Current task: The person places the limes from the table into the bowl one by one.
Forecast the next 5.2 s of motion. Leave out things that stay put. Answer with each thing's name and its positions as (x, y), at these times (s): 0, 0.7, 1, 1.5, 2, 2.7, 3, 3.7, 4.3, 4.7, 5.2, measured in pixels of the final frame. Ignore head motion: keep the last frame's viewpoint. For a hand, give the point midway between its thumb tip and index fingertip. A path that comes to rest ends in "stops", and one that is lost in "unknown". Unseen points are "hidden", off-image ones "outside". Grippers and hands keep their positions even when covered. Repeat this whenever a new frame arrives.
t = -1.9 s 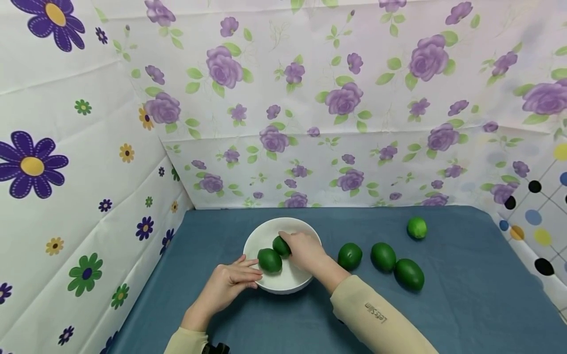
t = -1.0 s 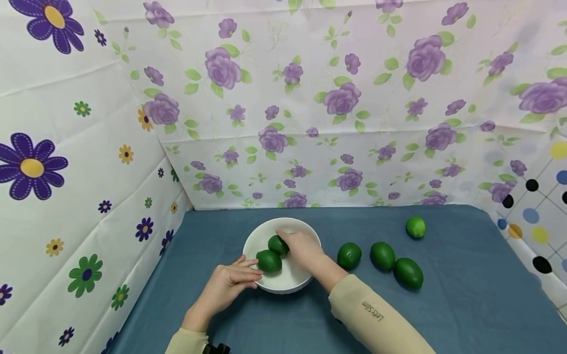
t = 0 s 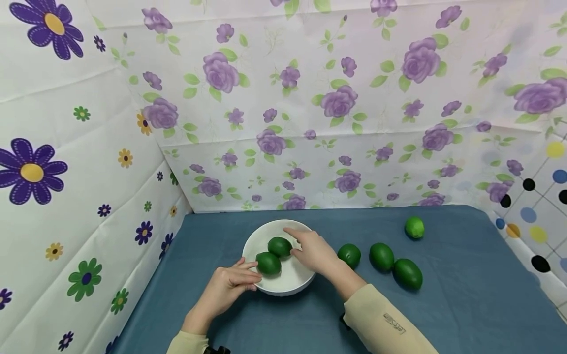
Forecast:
right hand: (284, 238) (296, 242) (311, 244) (331, 247) (355, 249) (381, 248) (388, 248) (400, 254) (396, 260) stops

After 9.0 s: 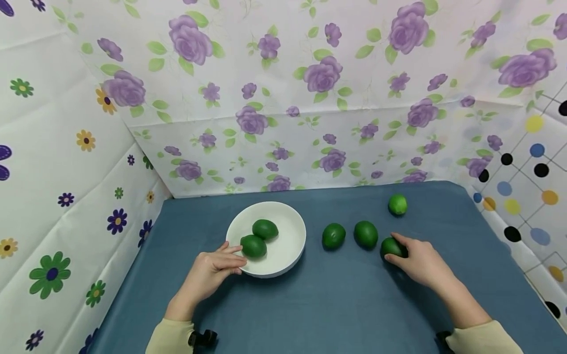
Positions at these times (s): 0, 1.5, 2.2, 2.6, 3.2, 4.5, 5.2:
large dark green lime: (394, 251) (394, 249) (390, 247) (385, 244) (372, 235) (356, 232) (341, 230)
right hand: (381, 242) (380, 241) (376, 239) (372, 236) (360, 230) (343, 226) (330, 223)

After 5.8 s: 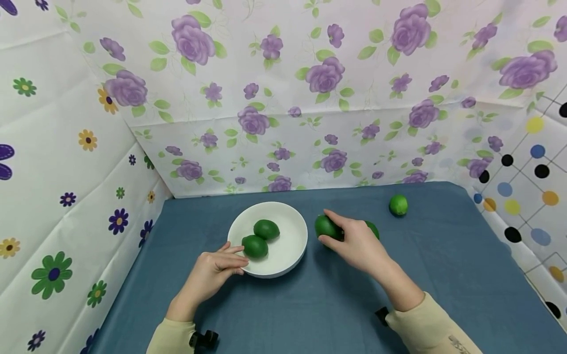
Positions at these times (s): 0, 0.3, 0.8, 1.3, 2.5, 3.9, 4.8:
large dark green lime: (330, 228) (323, 229) (302, 233) (294, 239) (277, 252) (273, 259) (271, 260)
right hand: (317, 222) (310, 223) (291, 228) (282, 233) (267, 249) (264, 258) (263, 258)

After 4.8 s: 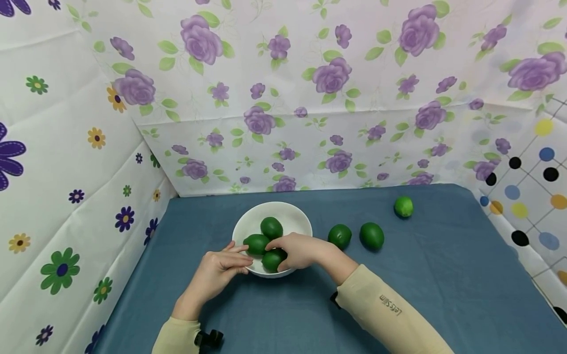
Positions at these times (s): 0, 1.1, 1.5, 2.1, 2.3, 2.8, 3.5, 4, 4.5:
right hand: (268, 258) (269, 247) (270, 242) (273, 242) (273, 243) (277, 243) (294, 237) (302, 235) (316, 230)

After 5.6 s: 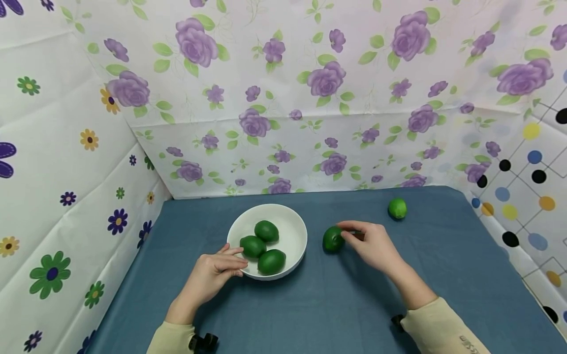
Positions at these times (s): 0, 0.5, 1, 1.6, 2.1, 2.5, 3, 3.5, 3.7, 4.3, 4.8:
right hand: (333, 228) (341, 226) (349, 224) (356, 227) (362, 228) (364, 228) (363, 230) (358, 227) (357, 227) (352, 229) (352, 230)

